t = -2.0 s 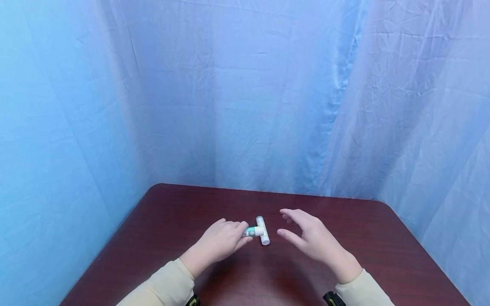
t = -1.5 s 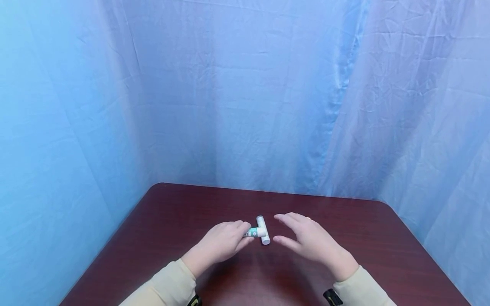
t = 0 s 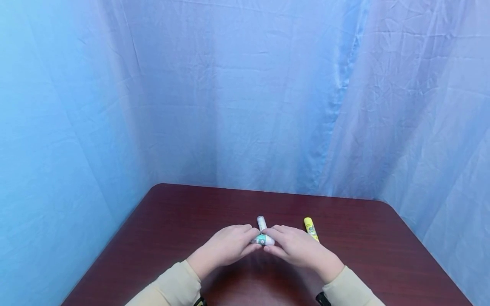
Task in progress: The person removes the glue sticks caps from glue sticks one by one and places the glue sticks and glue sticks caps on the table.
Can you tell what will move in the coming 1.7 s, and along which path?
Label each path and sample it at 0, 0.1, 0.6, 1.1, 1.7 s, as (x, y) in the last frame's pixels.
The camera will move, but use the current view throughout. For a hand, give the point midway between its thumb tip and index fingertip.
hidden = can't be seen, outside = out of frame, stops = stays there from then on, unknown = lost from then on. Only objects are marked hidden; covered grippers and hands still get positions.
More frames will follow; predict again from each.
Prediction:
right hand: (265, 241) (266, 242) (270, 247) stops

